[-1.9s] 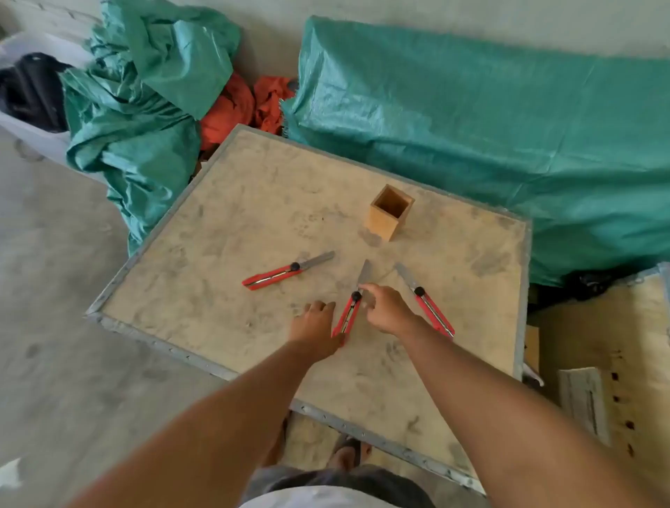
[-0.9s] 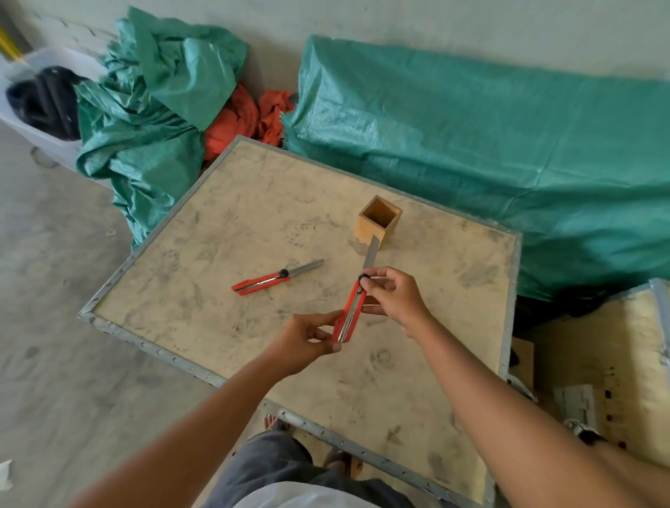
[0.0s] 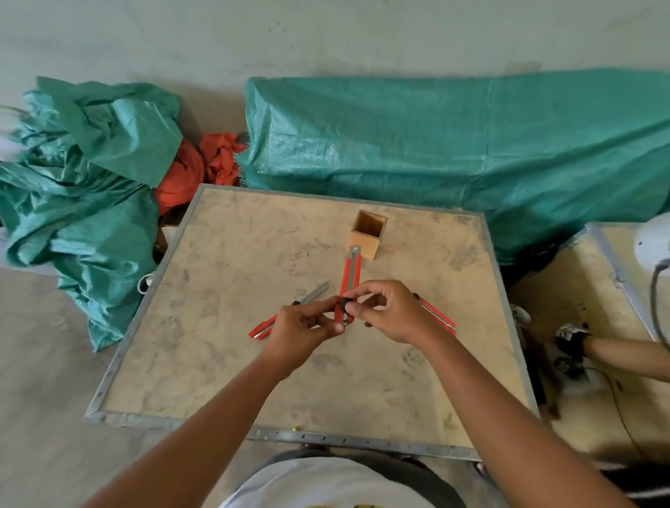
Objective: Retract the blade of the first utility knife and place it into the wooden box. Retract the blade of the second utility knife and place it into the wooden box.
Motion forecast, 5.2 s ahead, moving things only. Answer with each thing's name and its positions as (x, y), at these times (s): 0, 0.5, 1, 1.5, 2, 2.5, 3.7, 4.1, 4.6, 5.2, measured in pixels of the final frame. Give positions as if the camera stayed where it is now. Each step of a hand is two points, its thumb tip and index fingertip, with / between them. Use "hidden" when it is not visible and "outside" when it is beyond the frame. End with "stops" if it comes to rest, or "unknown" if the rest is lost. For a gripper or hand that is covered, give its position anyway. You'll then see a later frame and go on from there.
red utility knife: (350, 284) (365, 278) (384, 250) (393, 204) (378, 224) stops
red utility knife: (277, 318) (277, 318) (277, 318) hidden hidden hidden (328, 297) (389, 273) (414, 274) (410, 251)
left hand: (344, 329)/(342, 298) (355, 321)/(357, 290) (372, 288)/(377, 260) (371, 232)/(350, 204) (369, 242)/(356, 221) (330, 268)/(323, 260) (313, 333)/(314, 308) (382, 320)/(376, 291) (415, 323)/(408, 293) (409, 297)/(404, 267)
right hand: (348, 305)/(342, 297) (355, 299)/(365, 294) (387, 252)/(385, 245) (395, 208)/(392, 200) (389, 219)/(382, 212) (365, 258)/(362, 250) (337, 277)/(336, 271) (396, 269)/(389, 261) (419, 295)/(409, 284) (409, 272)/(413, 263)

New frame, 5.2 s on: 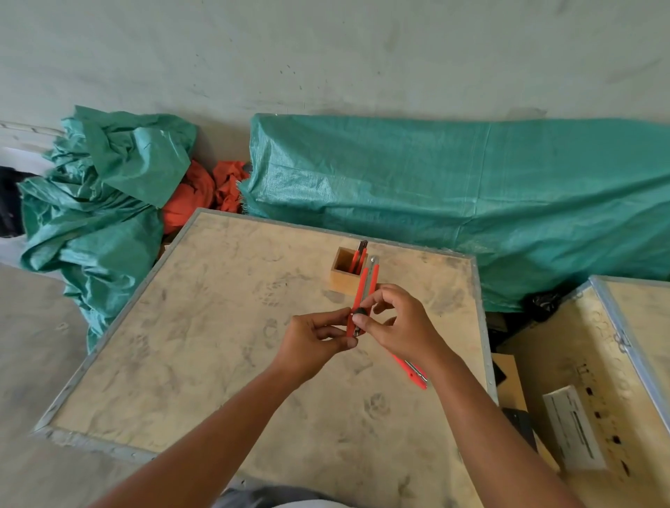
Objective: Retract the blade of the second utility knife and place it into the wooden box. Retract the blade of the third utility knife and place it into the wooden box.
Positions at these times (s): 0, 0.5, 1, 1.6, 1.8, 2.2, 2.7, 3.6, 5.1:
red utility knife: (364, 294) (359, 276) (356, 243) (347, 257) stops
red utility knife: (406, 366) (406, 366) (406, 366) (406, 366) (406, 366) (406, 366) (399, 369) (383, 287) (365, 255)
left hand: (354, 344)/(354, 312) (348, 317)/(345, 288) (347, 270)/(328, 247) (347, 273)/(334, 258) (339, 286)/(330, 277) (380, 327)/(380, 320) (377, 331)/(373, 322) (369, 303)/(367, 286) (351, 289)/(354, 271)
right hand: (357, 317)/(363, 308) (363, 276)/(363, 268) (360, 248)/(356, 237) (362, 264)/(359, 252) (384, 285)/(381, 273) (401, 347)/(398, 336) (392, 350)/(388, 342) (392, 268)/(390, 254) (359, 278)/(366, 270)

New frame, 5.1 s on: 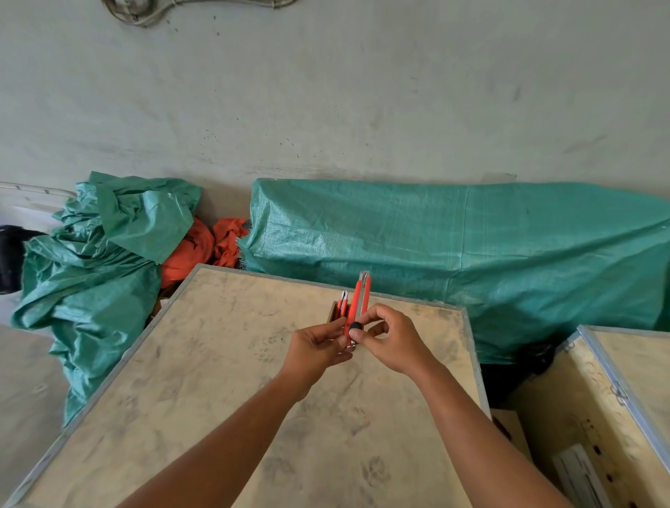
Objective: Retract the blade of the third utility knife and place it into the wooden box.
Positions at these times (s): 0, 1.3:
left hand: (346, 343)/(348, 325) (341, 326)/(325, 307)
right hand: (353, 332)/(359, 324) (359, 310)/(355, 302)

